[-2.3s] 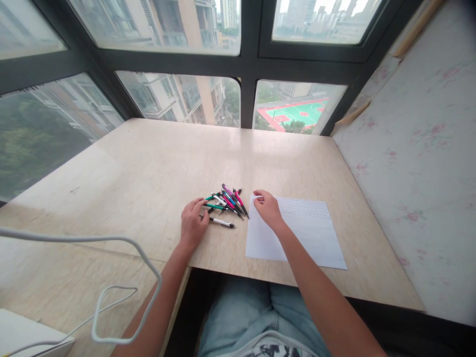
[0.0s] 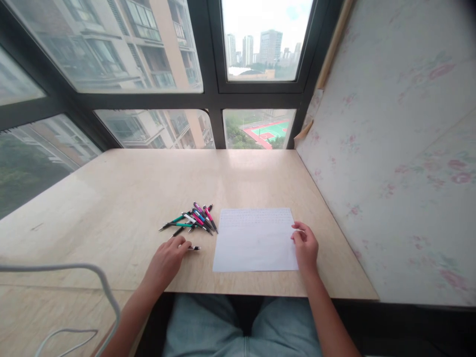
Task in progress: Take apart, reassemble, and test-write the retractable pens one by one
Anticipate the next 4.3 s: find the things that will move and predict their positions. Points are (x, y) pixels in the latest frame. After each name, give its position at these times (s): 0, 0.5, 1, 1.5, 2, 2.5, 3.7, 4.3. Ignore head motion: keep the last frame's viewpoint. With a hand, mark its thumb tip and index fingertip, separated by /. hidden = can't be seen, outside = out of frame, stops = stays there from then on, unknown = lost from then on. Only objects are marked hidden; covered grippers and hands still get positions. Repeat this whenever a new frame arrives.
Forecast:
white retractable pen: (190, 248) (231, 237) (243, 237) (239, 240) (239, 231) (237, 239) (226, 238) (222, 238)
small silver pen tip: hidden hidden hidden hidden hidden hidden (254, 228) (244, 230)
left hand: (183, 250)/(192, 249) (230, 239)/(226, 236) (246, 240)/(246, 236) (244, 240)/(244, 240) (243, 230)/(242, 231) (243, 239)/(241, 239) (232, 237)/(231, 236) (227, 237)/(226, 236)
right hand: (297, 232)/(295, 225) (279, 232)/(271, 235) (264, 235)/(267, 254) (259, 242)/(261, 252) (264, 231)/(264, 247) (259, 241)/(259, 242) (257, 230)/(253, 231) (250, 231)/(246, 227)

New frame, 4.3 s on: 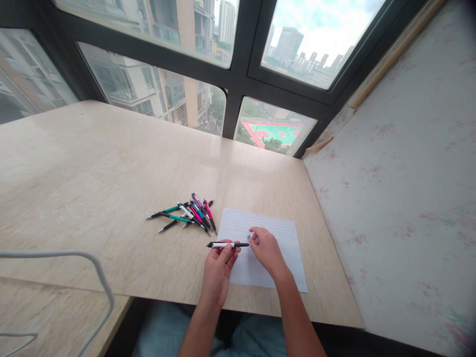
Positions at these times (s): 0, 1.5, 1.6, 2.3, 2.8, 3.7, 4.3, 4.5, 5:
white retractable pen: (226, 245) (223, 244) (225, 245) (237, 249) (238, 250) (236, 250) (229, 247) (225, 246) (225, 245)
black lower pen barrel: hidden hidden hidden hidden hidden hidden (264, 252) (277, 245) (255, 238)
left hand: (232, 244)/(229, 242) (230, 245)/(228, 241) (232, 245)/(230, 242) (241, 250)/(239, 247) (244, 253)/(242, 249) (243, 253)/(241, 248) (235, 248)/(234, 246) (230, 246)/(230, 243) (230, 246)/(230, 243)
right hand: (253, 239)/(248, 234) (257, 237)/(256, 235) (260, 237)/(254, 241) (257, 257)/(257, 253) (259, 254)/(257, 263) (260, 252)/(258, 257) (271, 255)/(267, 254) (281, 248)/(278, 246) (261, 240)/(259, 240)

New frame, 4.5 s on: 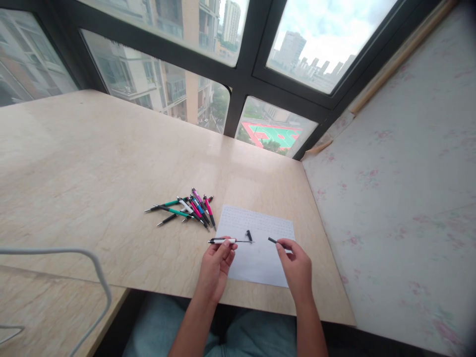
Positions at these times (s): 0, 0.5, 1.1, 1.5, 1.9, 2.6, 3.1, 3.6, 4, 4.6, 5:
black lower pen barrel: (275, 242) (253, 235) stops
thin ink refill: (244, 241) (245, 243) (250, 251) (254, 249) (254, 250) (251, 249) (247, 244) (250, 244) (268, 245) (261, 238) (261, 239)
small pen spring: hidden hidden hidden hidden hidden (264, 251) (262, 240) hidden hidden hidden hidden
left hand: (229, 242)/(229, 238) (229, 241)/(229, 239) (239, 246)/(237, 242) (234, 243)/(232, 239) (234, 243)/(233, 240) (233, 244)/(233, 240) (230, 242)/(229, 238) (233, 242)/(231, 238) (229, 240)/(228, 237) (236, 244)/(235, 241) (241, 249)/(240, 245)
right hand: (279, 245)/(276, 243) (259, 237)/(257, 238) (257, 254)/(253, 255) (269, 257)/(264, 257) (271, 255)/(265, 256) (273, 252)/(267, 252) (264, 240)/(261, 239) (268, 237)/(261, 239) (276, 253)/(272, 254) (264, 246)/(258, 248) (246, 248)/(241, 250)

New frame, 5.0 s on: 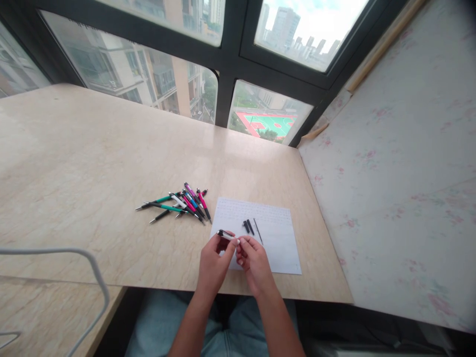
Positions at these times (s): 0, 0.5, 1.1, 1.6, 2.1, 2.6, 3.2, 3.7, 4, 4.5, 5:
white retractable pen: (228, 237) (226, 235) (223, 234) (223, 234) (232, 234) (268, 232) (266, 232) stops
left hand: (237, 241)/(235, 236) (237, 240)/(234, 236) (234, 238)/(231, 234) (231, 236)/(230, 226) (241, 241)/(237, 230) (238, 239)/(237, 234) (234, 237)/(235, 234) (225, 234)/(231, 233) (205, 235)/(208, 232) (211, 250)/(212, 247) (215, 249)/(214, 246)
right hand: (241, 239)/(237, 242) (244, 241)/(242, 240) (263, 230)/(260, 230) (251, 240)/(248, 235) (241, 249)/(236, 246) (273, 241)/(271, 238) (270, 244)/(268, 244) (278, 242)/(276, 243) (275, 246)/(273, 247) (274, 245)/(269, 246) (267, 240)/(268, 244)

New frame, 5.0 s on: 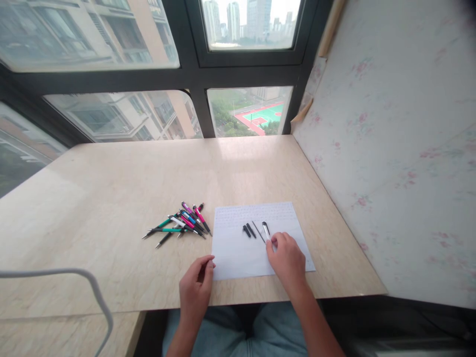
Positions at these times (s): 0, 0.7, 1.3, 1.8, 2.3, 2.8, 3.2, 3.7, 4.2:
white retractable pen: (266, 231) (234, 242) (221, 251) (224, 249) (226, 246) (228, 245) stops
left hand: (213, 263)/(214, 260) (245, 244)/(245, 245) (227, 250)/(227, 248) (230, 249)/(230, 246) (230, 246)/(232, 245) (231, 246)/(233, 244) (230, 246)/(233, 245) (233, 249)/(235, 246) (233, 249)/(235, 247)
right hand: (271, 242)/(272, 245) (254, 253)/(248, 251) (268, 244)/(267, 243) (268, 242)/(267, 243) (266, 242)/(264, 237) (264, 232)/(261, 232) (245, 254)/(242, 252) (247, 252)/(244, 252) (251, 251)/(249, 251)

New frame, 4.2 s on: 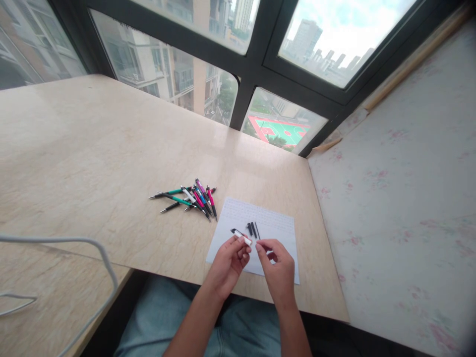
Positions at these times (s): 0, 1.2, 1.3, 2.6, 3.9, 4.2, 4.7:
white retractable pen: (241, 236) (225, 228) (226, 229) (231, 230) stops
thin ink refill: (258, 231) (257, 243) (254, 244) (255, 247) (250, 240) (250, 239) (250, 235)
left hand: (245, 239)/(246, 238) (230, 231)/(230, 229) (231, 231)/(230, 228) (237, 234)/(237, 231) (236, 233)/(234, 232) (235, 233)/(234, 231) (235, 232)/(232, 229)
right hand: (261, 246)/(257, 245) (271, 253)/(266, 253) (270, 253)/(264, 253) (271, 257)/(263, 257) (262, 236)/(256, 229) (262, 233)/(259, 236) (272, 244)/(268, 243)

